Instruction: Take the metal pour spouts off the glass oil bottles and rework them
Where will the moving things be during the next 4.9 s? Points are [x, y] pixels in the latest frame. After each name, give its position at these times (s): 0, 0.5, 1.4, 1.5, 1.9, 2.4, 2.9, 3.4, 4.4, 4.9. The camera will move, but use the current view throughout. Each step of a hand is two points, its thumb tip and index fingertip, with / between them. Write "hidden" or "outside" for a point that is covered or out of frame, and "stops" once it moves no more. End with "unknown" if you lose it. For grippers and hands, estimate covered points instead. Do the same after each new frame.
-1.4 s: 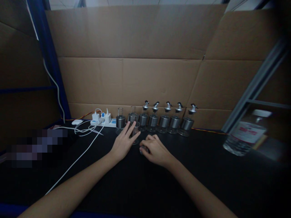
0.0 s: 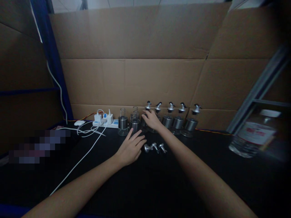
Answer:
glass oil bottle with steel sleeve: [135, 125] [135, 125] [135, 125] [142, 126] [145, 125] [147, 122] stops
glass oil bottle with steel sleeve: [145, 122] [147, 122] [164, 128] [164, 128] [165, 128] [166, 128] [167, 128] [149, 129] [133, 133] [134, 133]
metal pour spout: [149, 106] [149, 107] [167, 113] [167, 114] [168, 114] [168, 114] [169, 114] [172, 115] [137, 113] [138, 113]
left hand: [139, 149]/[148, 141] [141, 147]/[146, 144] [138, 143]/[142, 140] [138, 144]/[144, 139] [141, 143]/[149, 138] [142, 141]/[149, 135] [139, 139]/[143, 134] [123, 128]/[128, 126] [139, 142]/[131, 127] [139, 142]/[132, 128]
right hand: [143, 114]/[143, 110] [145, 118]/[143, 115] [159, 128]/[157, 123] [159, 129]/[157, 123] [160, 129]/[158, 123] [160, 129]/[158, 123] [160, 131]/[159, 123] [150, 129]/[153, 119] [155, 128]/[150, 129] [142, 149]/[140, 145]

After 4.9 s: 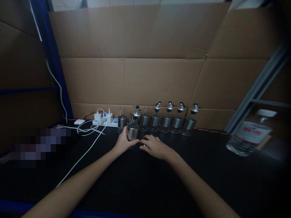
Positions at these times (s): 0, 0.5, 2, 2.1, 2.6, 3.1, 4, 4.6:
glass oil bottle with steel sleeve: [133, 132] [135, 135] [139, 138] [139, 138] [140, 137] [140, 138] [139, 136] [132, 131]
metal pour spout: [146, 147] hidden [159, 147] stops
metal pour spout: [137, 112] [138, 115] [158, 132] [158, 132] [161, 130] [161, 130] [159, 129] [160, 127]
left hand: [138, 140]/[132, 127] [141, 144]/[135, 129] [137, 145]/[140, 131] [137, 145]/[140, 130] [140, 145]/[142, 132] [141, 145]/[142, 131] [140, 144]/[141, 130] [137, 138]/[130, 125]
right hand: [141, 147]/[139, 143] [149, 141]/[150, 140] [160, 124]/[158, 131] [160, 124]/[160, 133] [165, 120]/[160, 128] [164, 122]/[161, 129] [159, 125]/[158, 127] [161, 121]/[159, 127]

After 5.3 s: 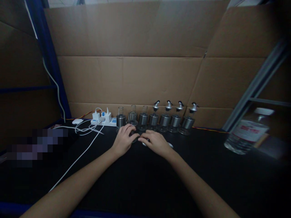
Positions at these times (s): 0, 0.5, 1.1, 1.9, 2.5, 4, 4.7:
glass oil bottle with steel sleeve: [154, 120] [154, 120] [154, 120] [153, 120] [155, 123] [137, 137] [139, 139]
metal pour spout: [145, 143] [144, 142] [146, 146] [152, 148] stops
metal pour spout: [156, 105] [156, 105] [156, 105] [156, 106] [158, 109] [146, 120] [158, 128]
left hand: [134, 137]/[139, 135] [132, 138]/[138, 135] [137, 143]/[143, 140] [143, 151]/[150, 147] [146, 155]/[150, 150] [143, 149]/[139, 129] [139, 146]/[141, 129]
right hand: [140, 139]/[141, 140] [138, 144]/[140, 140] [152, 126]/[150, 127] [150, 115]/[151, 111] [151, 121]/[151, 116] [145, 128]/[162, 111] [154, 123]/[159, 129]

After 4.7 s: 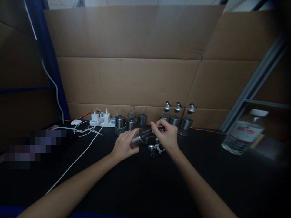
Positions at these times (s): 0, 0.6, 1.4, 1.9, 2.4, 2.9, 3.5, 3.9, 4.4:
metal pour spout: [156, 128] [157, 129] [157, 129] [158, 128] [158, 129] [157, 129] [155, 126] [153, 128] [145, 126]
right hand: [152, 124]/[157, 130] [155, 124]/[159, 132] [157, 122]/[161, 130] [158, 121]/[162, 129] [159, 122]/[162, 131] [157, 123]/[161, 133] [160, 120]/[154, 123] [157, 120]/[156, 121] [149, 125]/[146, 117]

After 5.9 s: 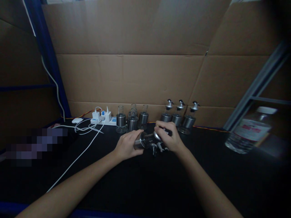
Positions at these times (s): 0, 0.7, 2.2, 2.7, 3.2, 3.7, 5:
metal pour spout: [159, 134] [159, 134] [155, 129] [156, 129] [154, 130] [156, 129] [161, 125]
right hand: [155, 127]/[162, 135] [158, 127]/[161, 136] [153, 121]/[157, 133] [154, 120]/[158, 132] [152, 125]/[156, 134] [156, 120]/[156, 131] [163, 113]/[165, 125]

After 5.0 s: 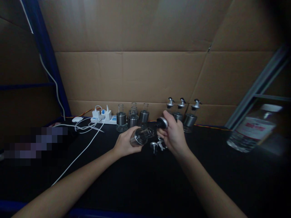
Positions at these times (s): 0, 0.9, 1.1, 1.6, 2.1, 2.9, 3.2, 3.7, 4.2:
glass oil bottle with steel sleeve: [138, 137] [134, 131] [136, 133] [143, 130] [146, 124] stops
metal pour spout: [162, 123] [146, 143] [146, 142] [147, 148] [147, 148] [147, 148] [147, 148] [147, 148] [153, 149]
left hand: [142, 145]/[141, 128] [139, 135]/[132, 122] [140, 138]/[135, 121] [139, 140]/[137, 122] [138, 139]/[143, 133] [134, 137]/[137, 136] [134, 137]/[137, 136] [136, 145]/[140, 151] [142, 153]/[153, 154]
right hand: [164, 111]/[166, 123] [143, 139]/[146, 138] [145, 140]/[145, 137] [141, 141]/[144, 143] [147, 133]/[146, 132] [151, 130]/[149, 131] [164, 122]/[164, 116] [161, 120]/[163, 111] [158, 122]/[159, 114]

